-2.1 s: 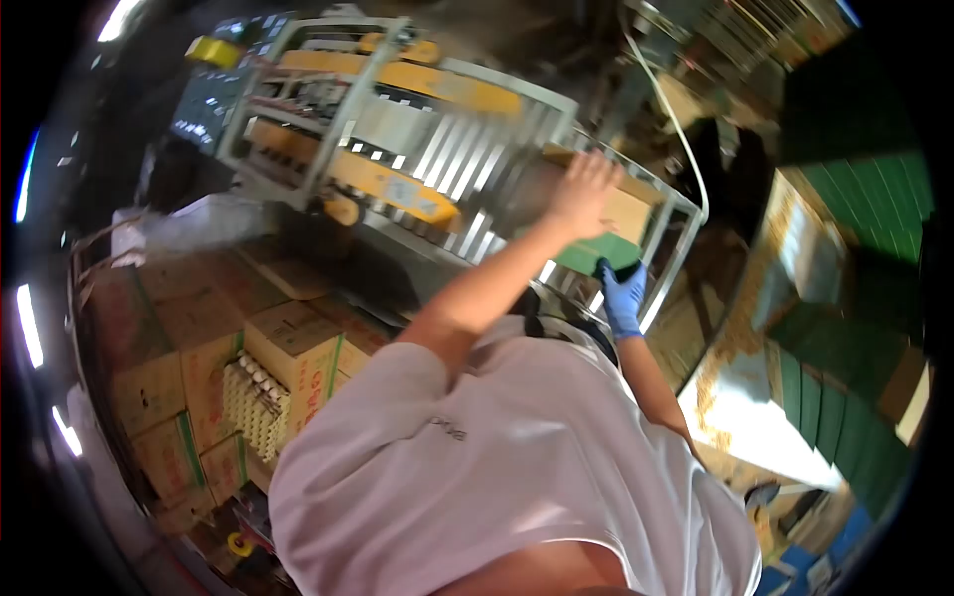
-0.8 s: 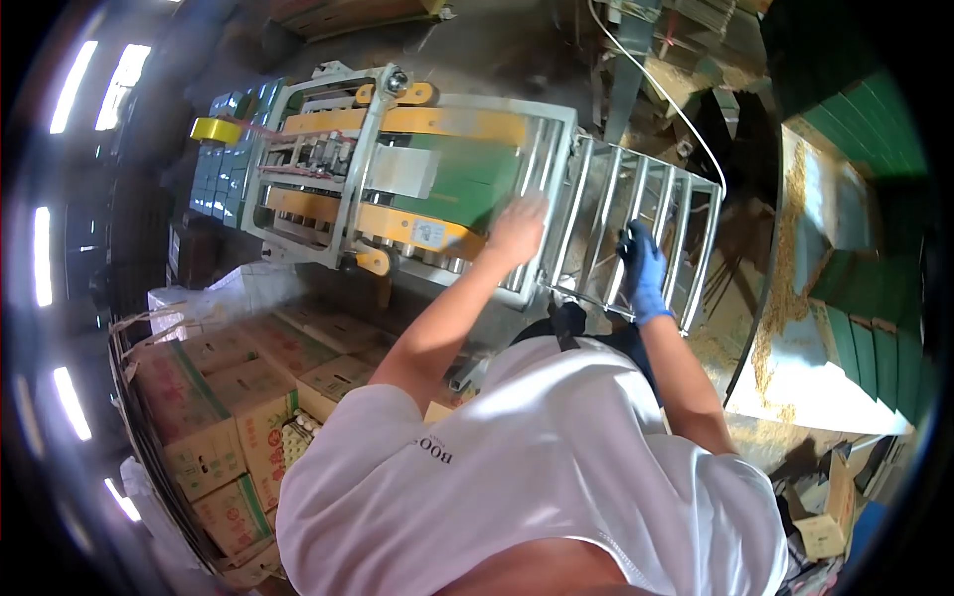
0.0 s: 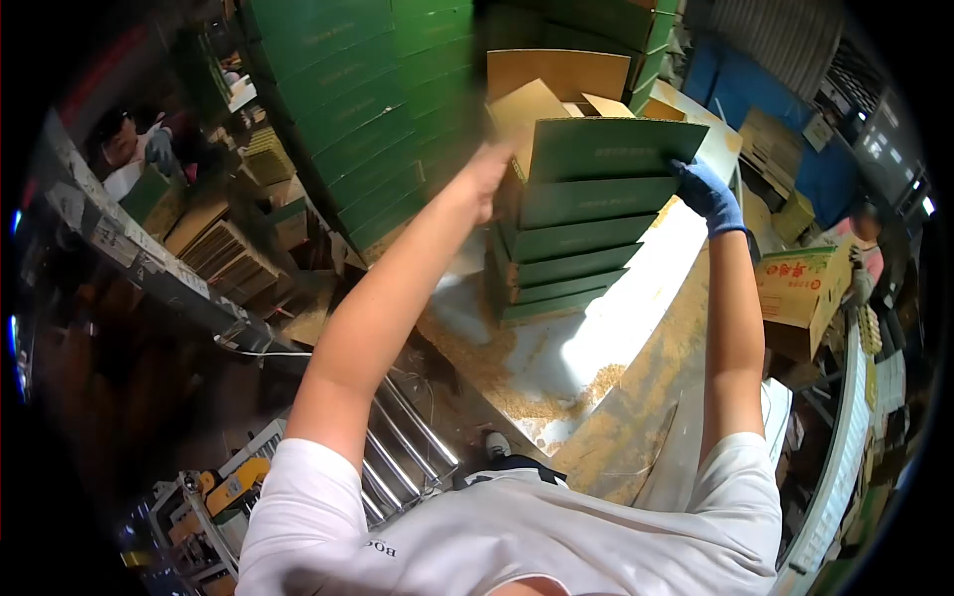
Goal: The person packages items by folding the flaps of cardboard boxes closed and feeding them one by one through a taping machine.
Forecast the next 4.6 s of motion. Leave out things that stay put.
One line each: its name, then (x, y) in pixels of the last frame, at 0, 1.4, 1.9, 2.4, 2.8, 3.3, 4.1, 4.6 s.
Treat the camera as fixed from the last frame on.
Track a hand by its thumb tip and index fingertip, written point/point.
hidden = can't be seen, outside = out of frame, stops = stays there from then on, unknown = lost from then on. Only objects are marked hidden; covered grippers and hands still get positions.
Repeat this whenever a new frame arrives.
green cardboard box: (584, 127) (594, 146) (637, 112) (371, 208) (294, 488) (278, 530) (253, 542) (240, 527)
left hand: (521, 131)/(521, 145) (403, 115)/(447, 98) (571, 43)/(581, 41) (252, 237)/(289, 223) (308, 496)/(303, 483) (325, 515)/(325, 506) (326, 502)/(301, 490) (295, 512)/(271, 505)
right hand: (667, 156)/(657, 148) (659, 170)/(657, 141) (702, 115)/(677, 96) (519, 183)/(496, 165) (345, 438)/(340, 426) (340, 485)/(293, 464) (342, 501)/(319, 482) (300, 518)/(282, 498)

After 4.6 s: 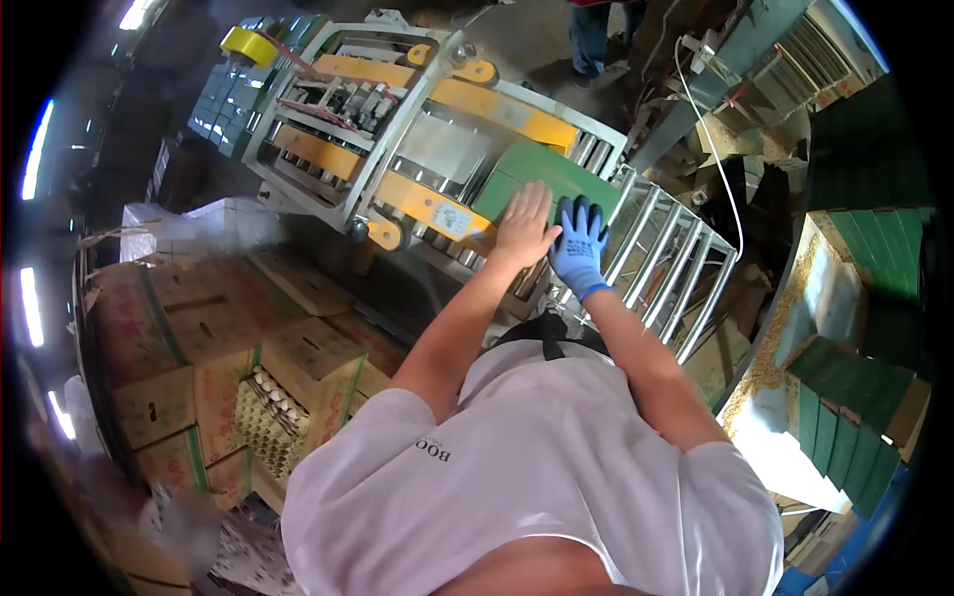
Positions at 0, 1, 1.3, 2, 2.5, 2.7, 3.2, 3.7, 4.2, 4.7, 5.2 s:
green cardboard box: (546, 194) (806, 439) hidden hidden hidden hidden hidden hidden hidden hidden hidden
green cardboard box: (879, 429) (879, 429) (892, 434) (876, 429) hidden hidden (651, 331) (605, 296) (628, 310) (639, 304) (586, 219)
green cardboard box with sticker: hidden (646, 180) (646, 180) (646, 180) (646, 180) (646, 180) (646, 180) (647, 177) (712, 233) (726, 246) (726, 247)

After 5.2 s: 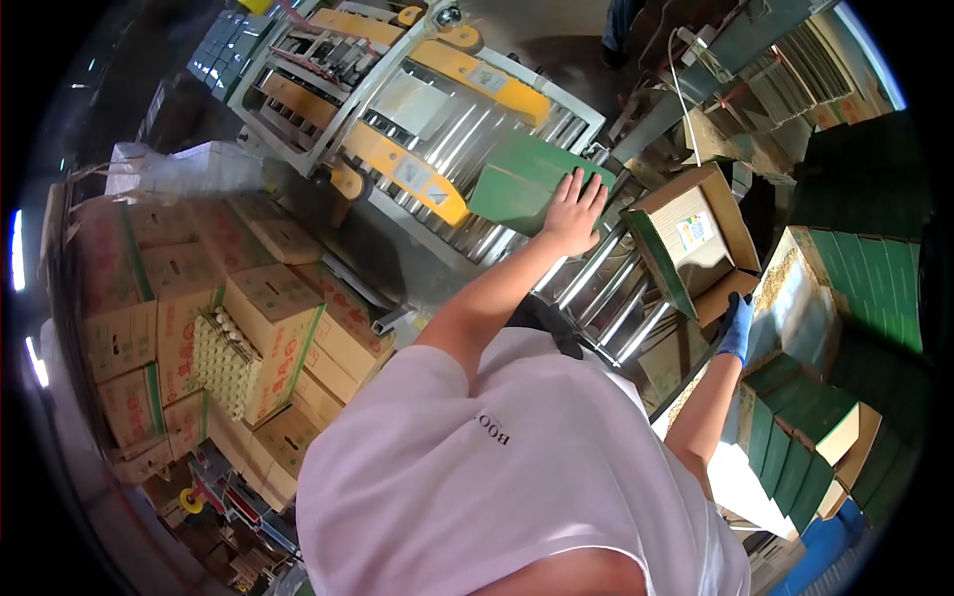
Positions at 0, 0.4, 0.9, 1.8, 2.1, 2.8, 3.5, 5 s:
green cardboard box: (540, 186) (535, 182) (549, 182) (487, 147) (468, 136) (444, 114) hidden hidden
green cardboard box with sticker: (693, 241) (691, 242) (694, 242) (696, 256) (695, 261) (664, 272) (654, 273) (674, 322)
left hand: (596, 231)/(603, 189) (598, 232)/(609, 204) (593, 246)/(593, 237) (531, 190)/(528, 188) (516, 184)/(532, 172) (602, 285)/(606, 265) (601, 290)/(612, 273) (789, 445)/(811, 421)
right hand: (730, 295)/(733, 293) (732, 291)/(734, 287) (731, 286)/(734, 287) (724, 303)/(732, 291) (719, 298)/(732, 287) (639, 309)/(649, 288) (621, 299)/(658, 262) (796, 543)/(797, 562)

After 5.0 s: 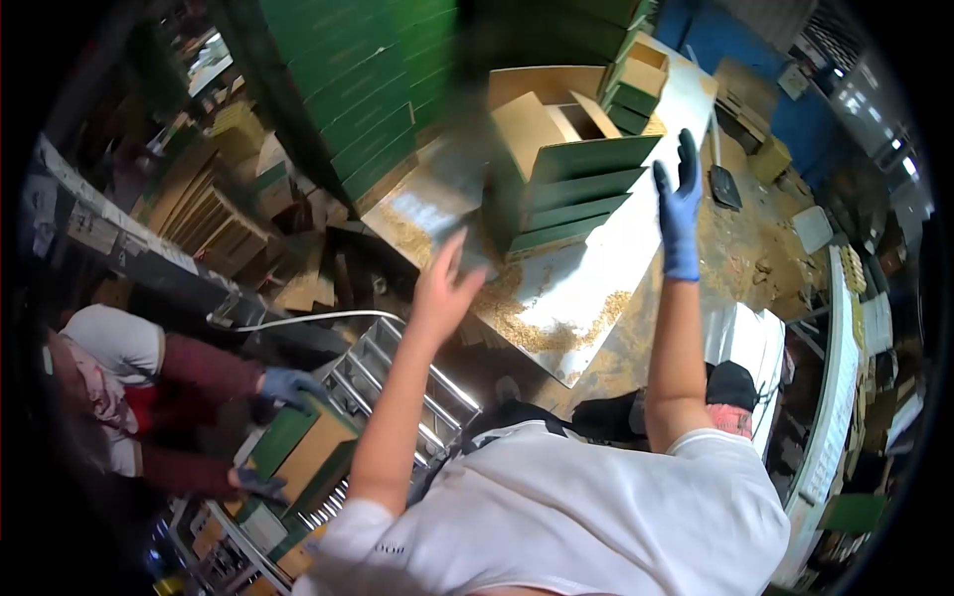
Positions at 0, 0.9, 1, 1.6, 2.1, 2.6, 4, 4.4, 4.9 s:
green cardboard box: (566, 131) (502, 171) (470, 224) (380, 415) (349, 442) (294, 487) hidden hidden hidden
green cardboard box: (574, 191) (574, 191) (574, 191) (574, 191) (574, 191) (574, 191) (556, 155) stops
left hand: (483, 271)/(464, 234) (465, 195)/(417, 181) (413, 274)/(383, 264) (340, 446)/(316, 448) (350, 452)/(324, 446) (304, 484)/(282, 489) (538, 162)/(483, 105) (549, 160)/(525, 105) (534, 170)/(518, 129)
right hand: (651, 161)/(684, 136) (590, 166)/(584, 127) (535, 241)/(527, 195) (416, 414)/(414, 376) (369, 449)/(367, 422) (318, 485)/(315, 472) (587, 164)/(599, 151) (594, 170)/(600, 153) (579, 168)/(594, 137)

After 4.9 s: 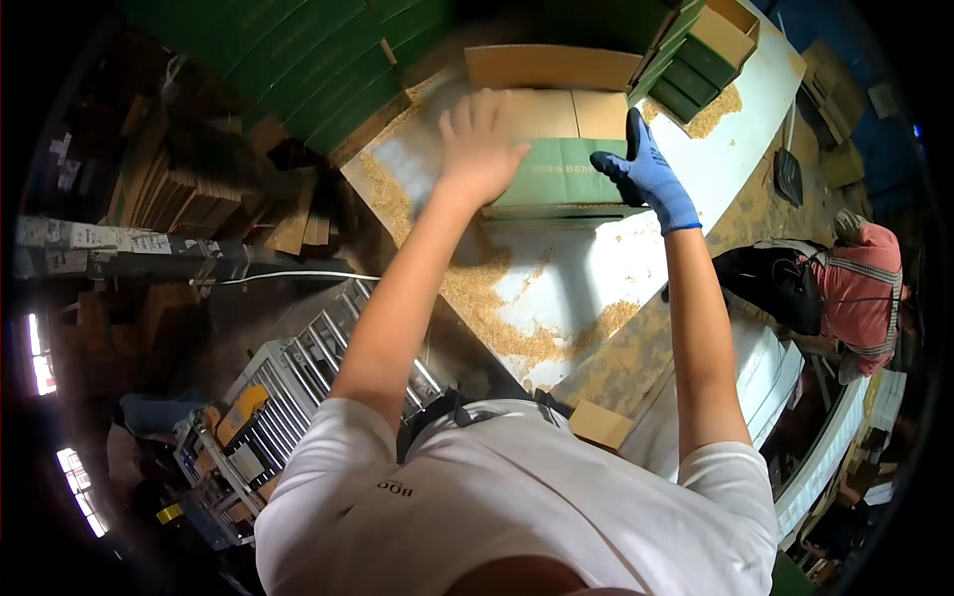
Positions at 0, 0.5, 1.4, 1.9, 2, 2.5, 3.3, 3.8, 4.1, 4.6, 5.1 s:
green cardboard box: (555, 137) (552, 149) (298, 291) (256, 460) (245, 468) (223, 486) (233, 488) hidden hidden hidden hidden
green cardboard box: (555, 212) (555, 212) (555, 212) (555, 212) (555, 212) (555, 212) (555, 212) (554, 152) (552, 163) (535, 159) (320, 359)
left hand: (526, 152)/(505, 92) (545, 156)/(526, 133) (289, 282)/(283, 272) (295, 421)/(293, 415) (284, 429)/(276, 423) (277, 438)/(259, 441) (476, 284)/(450, 226) (527, 168)/(486, 91) (560, 160)/(534, 118) (486, 152)/(438, 138) (305, 356)/(309, 342)
right hand: (595, 157)/(631, 109) (600, 156)/(638, 130) (478, 148)/(476, 131) (336, 378)/(333, 371) (325, 386)/(322, 376) (285, 416)/(288, 406) (606, 265)/(672, 229) (600, 165)/(611, 167) (603, 164)/(599, 174) (582, 122)/(590, 128) (363, 283)/(377, 262)

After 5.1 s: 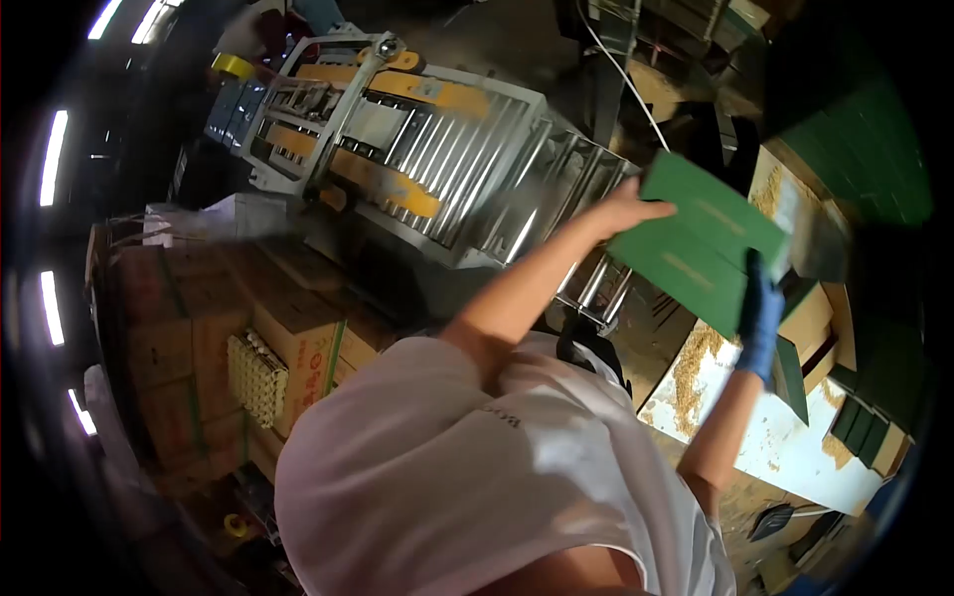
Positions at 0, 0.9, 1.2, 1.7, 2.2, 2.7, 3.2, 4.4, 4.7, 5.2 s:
green cardboard box: (698, 241) (415, 144) (392, 128) (392, 128) hidden hidden hidden hidden hidden hidden
green cardboard box: (808, 340) (808, 340) (808, 340) (808, 340) (829, 344) (811, 339) (775, 296) (434, 141) (388, 132) (362, 120)
left hand: (676, 210)/(658, 190) (411, 370)/(416, 371) (420, 303)/(424, 304) (749, 352)/(773, 306) (819, 325)/(857, 287) (814, 327)/(818, 313) (757, 267)/(733, 218) (401, 371)/(402, 369) (394, 362)/(397, 360) (441, 267)/(434, 263)
right hand: (758, 258)/(758, 254) (454, 136)/(481, 139) (588, 216)/(595, 213) (792, 420)/(802, 446) (823, 365)/(815, 373) (820, 376)/(809, 363) (803, 320)/(797, 305) (465, 141)/(478, 147) (435, 160)/(451, 151) (671, 326)/(670, 339)

